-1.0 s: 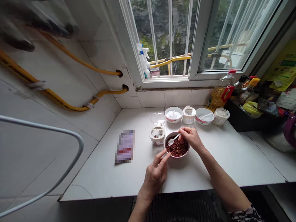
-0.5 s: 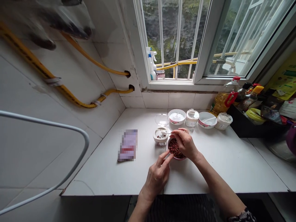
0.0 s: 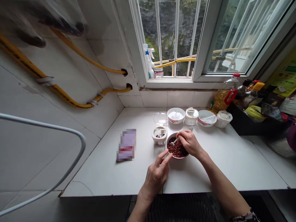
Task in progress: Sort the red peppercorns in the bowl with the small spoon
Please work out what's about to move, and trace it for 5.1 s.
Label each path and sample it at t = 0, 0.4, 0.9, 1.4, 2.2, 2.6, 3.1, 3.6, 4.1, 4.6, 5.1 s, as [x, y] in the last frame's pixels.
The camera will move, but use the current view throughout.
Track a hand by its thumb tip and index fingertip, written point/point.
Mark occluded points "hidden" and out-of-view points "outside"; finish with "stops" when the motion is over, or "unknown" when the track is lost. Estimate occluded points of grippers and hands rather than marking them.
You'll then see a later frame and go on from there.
small white plastic spoon: [175, 141] [176, 141] [176, 139] [177, 139] [171, 129] [175, 133] [177, 141] [176, 143] [177, 141] stops
right hand: [180, 135]/[177, 139] [181, 133]/[179, 138] [182, 132]/[179, 135] [183, 133]/[180, 135] [181, 127]/[177, 127] [183, 129]/[179, 131] [182, 133]/[179, 136] [180, 135]/[179, 139] [181, 133]/[180, 138] stops

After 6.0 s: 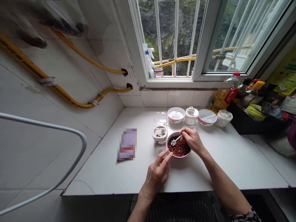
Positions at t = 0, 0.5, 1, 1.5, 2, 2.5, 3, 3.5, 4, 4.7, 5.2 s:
small white plastic spoon: [177, 139] [177, 136] [167, 132] [177, 144] [178, 141] [179, 138] [179, 137] [179, 137] [179, 138] [176, 140] [177, 141]
right hand: [182, 132]/[180, 135] [182, 129]/[180, 132] [173, 132]/[168, 134] [181, 136]/[179, 142] [183, 133]/[181, 135] [184, 130]/[182, 132] [185, 129]/[183, 131] [184, 131]/[181, 134] [183, 130]/[180, 135] [180, 133]/[178, 137] [180, 134]/[179, 139]

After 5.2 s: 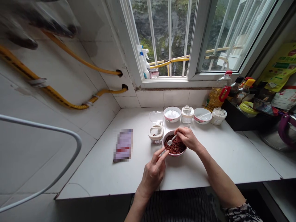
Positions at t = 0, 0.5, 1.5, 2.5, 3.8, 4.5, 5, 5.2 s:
small white plastic spoon: [173, 139] [173, 140] [175, 140] [174, 139] [174, 143] [174, 141] [174, 140] [171, 132]
right hand: [176, 132]/[175, 137] [177, 132]/[176, 136] [178, 132]/[177, 135] [178, 132]/[176, 134] [176, 134]/[177, 138] [177, 132]/[176, 136] [177, 130]/[177, 133] [176, 125]/[175, 127]

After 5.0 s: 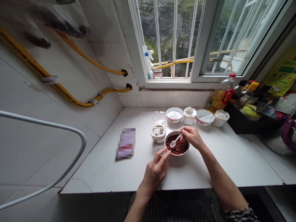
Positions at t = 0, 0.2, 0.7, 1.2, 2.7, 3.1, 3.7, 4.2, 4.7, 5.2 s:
small white plastic spoon: [176, 140] [173, 133] [171, 129] [174, 143] [176, 139] [175, 133] [170, 129] [174, 138] [173, 140] [175, 137]
right hand: [179, 130]/[179, 134] [179, 126]/[177, 128] [179, 129]/[175, 129] [177, 136]/[175, 140] [182, 133]/[179, 134] [182, 128]/[179, 129] [178, 128]/[174, 128] [180, 132]/[178, 136] [179, 134]/[177, 136] [182, 131]/[181, 132]

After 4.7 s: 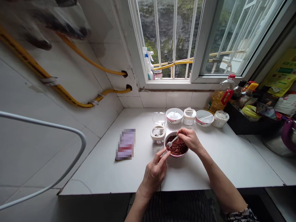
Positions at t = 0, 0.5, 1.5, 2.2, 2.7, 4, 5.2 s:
small white plastic spoon: [173, 141] [175, 138] [169, 131] [175, 139] [175, 140] [175, 136] [174, 145]
right hand: [179, 135]/[177, 137] [182, 131]/[181, 133] [177, 129]/[176, 130] [180, 134]/[179, 135] [180, 133]/[179, 135] [182, 131]/[181, 133] [179, 138]/[178, 140]

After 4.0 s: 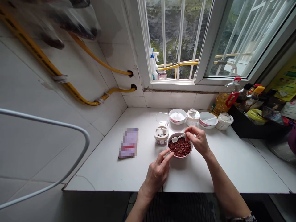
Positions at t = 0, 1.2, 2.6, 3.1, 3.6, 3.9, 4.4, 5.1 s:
small white plastic spoon: [179, 138] [177, 146] [179, 145] [179, 144] [177, 134] [170, 133] [184, 136] [184, 143]
right hand: [186, 133]/[184, 134] [182, 139]/[182, 141] [185, 139]/[184, 140] [185, 137]/[184, 139] [184, 129]/[184, 130] [177, 132]/[174, 133] [191, 131]/[189, 133] [189, 135]/[187, 137]

